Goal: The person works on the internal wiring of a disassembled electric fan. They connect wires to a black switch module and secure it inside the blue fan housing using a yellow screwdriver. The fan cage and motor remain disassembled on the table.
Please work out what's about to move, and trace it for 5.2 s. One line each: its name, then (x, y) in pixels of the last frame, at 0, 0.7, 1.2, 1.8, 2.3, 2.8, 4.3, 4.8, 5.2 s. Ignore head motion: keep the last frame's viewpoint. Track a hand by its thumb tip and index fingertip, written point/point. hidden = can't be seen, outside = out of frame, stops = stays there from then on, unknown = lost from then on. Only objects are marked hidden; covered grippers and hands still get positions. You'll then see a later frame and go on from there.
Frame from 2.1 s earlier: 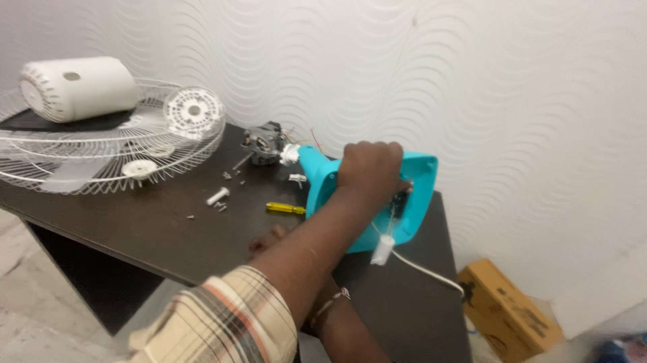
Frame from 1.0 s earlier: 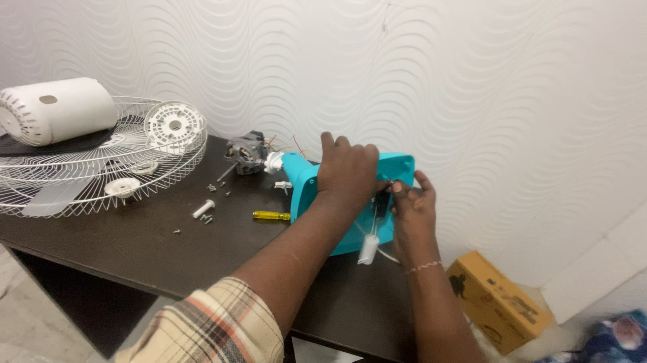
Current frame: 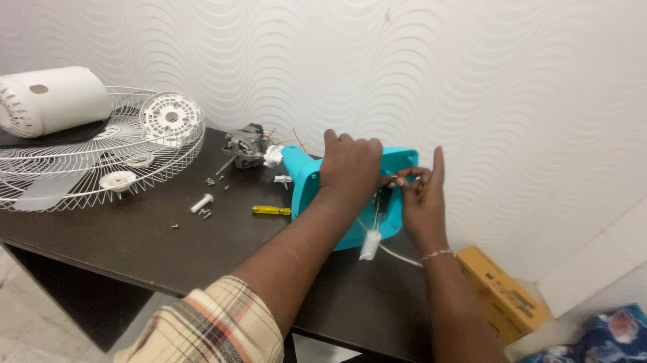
small silver screw: (175, 226) (175, 226) (175, 226) (175, 226) (175, 226) (175, 226) (175, 226) (187, 229) (196, 231)
left hand: (392, 186)/(363, 167) (392, 186)/(365, 169) (391, 182)/(366, 168) (390, 179)/(368, 162) (388, 179)/(368, 161) (380, 170)/(370, 159) (351, 183)/(348, 154) (161, 226)/(164, 212) (166, 227)/(167, 222)
right hand: (400, 181)/(440, 150) (397, 185)/(420, 157) (397, 182)/(411, 164) (397, 184)/(397, 173) (396, 180)/(398, 172) (395, 182)/(398, 177) (408, 190)/(409, 182) (258, 235)/(254, 225) (227, 244)/(217, 238)

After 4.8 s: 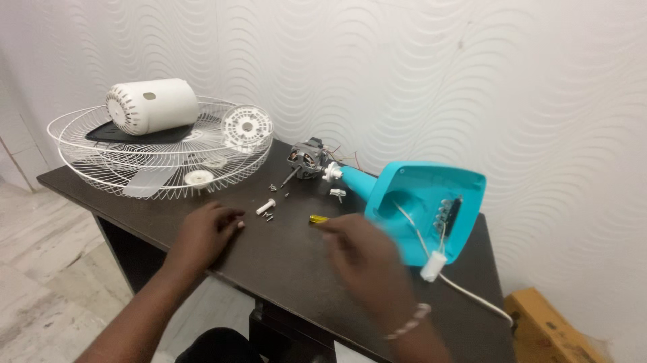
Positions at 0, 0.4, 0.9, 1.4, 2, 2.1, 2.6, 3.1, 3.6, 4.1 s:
small silver screw: (261, 230) (269, 233) (279, 237) (298, 230) (403, 214) (446, 207) (450, 205) (453, 203) (456, 201) (456, 198)
left hand: (241, 225)/(242, 213) (244, 227)/(243, 223) (277, 242)/(280, 228) (296, 230)/(295, 219) (374, 213)/(380, 204) (407, 190)/(413, 182) (462, 210)/(438, 182) (453, 208)/(431, 186) (449, 204)/(429, 182) (454, 207)/(431, 180)
right hand: (331, 243)/(328, 234) (294, 249)/(286, 242) (300, 239)/(299, 227) (303, 229)/(302, 219) (403, 223)/(409, 211) (443, 218)/(449, 208) (486, 218)/(479, 211) (464, 206)/(469, 199) (462, 201)/(470, 196) (462, 200)/(458, 198)

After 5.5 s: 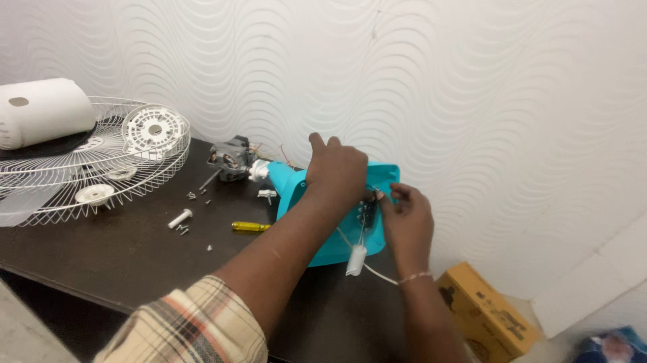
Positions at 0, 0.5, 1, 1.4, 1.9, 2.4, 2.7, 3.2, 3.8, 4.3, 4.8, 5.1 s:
yellow screwdriver: (252, 227) (252, 227) (267, 229) (299, 229) (352, 228) (424, 228) (420, 222) (420, 221) (418, 220) (419, 219) (416, 213) (411, 210)
right hand: (380, 194)/(391, 188) (249, 296)/(267, 262) (215, 246)/(232, 211) (220, 259)/(232, 227) (277, 306)/(289, 276) (436, 229)/(440, 228) (429, 227)/(435, 223) (429, 222)/(433, 219) (431, 222)/(435, 219) (430, 220)/(436, 217) (416, 216)/(418, 220) (418, 199)/(422, 214)

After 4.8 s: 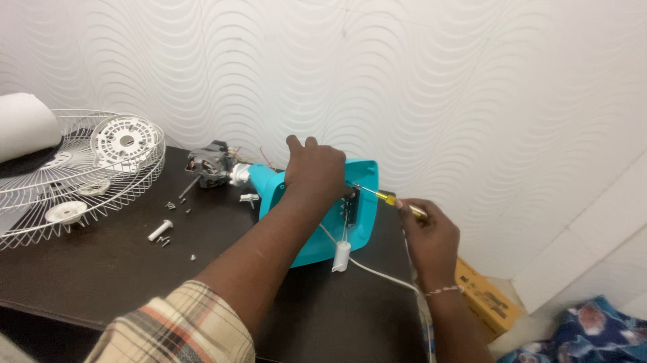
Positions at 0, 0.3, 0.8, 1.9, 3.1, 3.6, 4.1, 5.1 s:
yellow screwdriver: (396, 203) (391, 200) (391, 200) (392, 197) (389, 189) (388, 190) (381, 188) (390, 195)
right hand: (397, 206)/(400, 210) (399, 190)/(404, 204) (398, 193)/(403, 220) (390, 194)/(400, 191) (396, 182)/(400, 170) (393, 187)/(396, 184) (374, 186)/(379, 181) (383, 191)/(399, 193)

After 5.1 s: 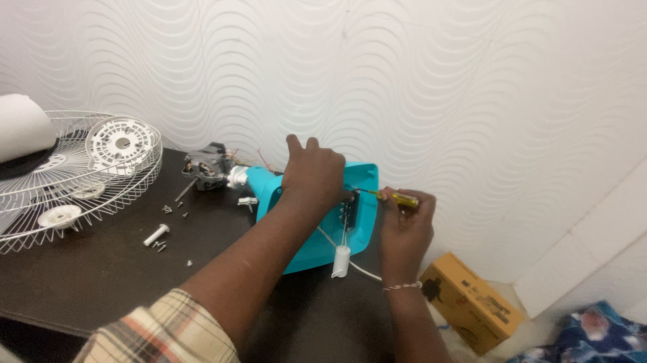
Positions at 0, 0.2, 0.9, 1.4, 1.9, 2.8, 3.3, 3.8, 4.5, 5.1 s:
yellow screwdriver: (391, 198) (392, 202) (379, 212) (297, 225) (224, 237) (231, 240) stops
small silver screw: (189, 263) (189, 263) (189, 263) (189, 263) (193, 261) (190, 271) (195, 278) (393, 206) hidden hidden
left hand: (348, 201)/(327, 178) (347, 201)/(326, 177) (350, 184)/(338, 159) (195, 213)/(196, 208) (191, 266)/(196, 255) (198, 263)/(207, 262) (198, 257)/(206, 268) (307, 283)/(310, 274) (347, 223)/(343, 212) (341, 223)/(338, 212)
right hand: (385, 194)/(401, 195) (384, 194)/(404, 202) (380, 206)/(389, 203) (212, 270)/(201, 262) (200, 271)/(200, 257) (186, 284)/(190, 269) (202, 281)/(210, 274) (397, 206)/(395, 208) (372, 205)/(373, 210) (368, 207)/(371, 210)

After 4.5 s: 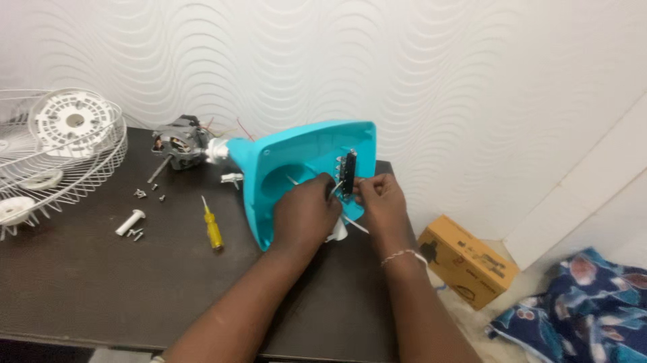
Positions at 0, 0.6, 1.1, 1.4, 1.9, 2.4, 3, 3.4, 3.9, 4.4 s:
white cylindrical capacitor: (339, 230) (339, 230) (339, 230) (339, 230) (339, 230) (326, 233) (309, 185) (308, 185) (312, 190) (305, 184)
left hand: (336, 199)/(330, 187) (328, 199)/(325, 187) (339, 205)/(331, 176) (334, 212)/(337, 167) (324, 224)/(315, 215) (329, 252)/(316, 250) (295, 187)/(290, 175) (296, 181)/(290, 168) (300, 193)/(298, 179) (308, 209)/(301, 195)
right hand: (361, 178)/(362, 183) (357, 180)/(360, 183) (360, 182)/(361, 185) (366, 182)/(363, 187) (357, 191)/(359, 194) (352, 190)/(355, 194) (349, 189)/(355, 194) (350, 192)/(356, 196) (347, 190)/(332, 191) (317, 186)/(321, 213)

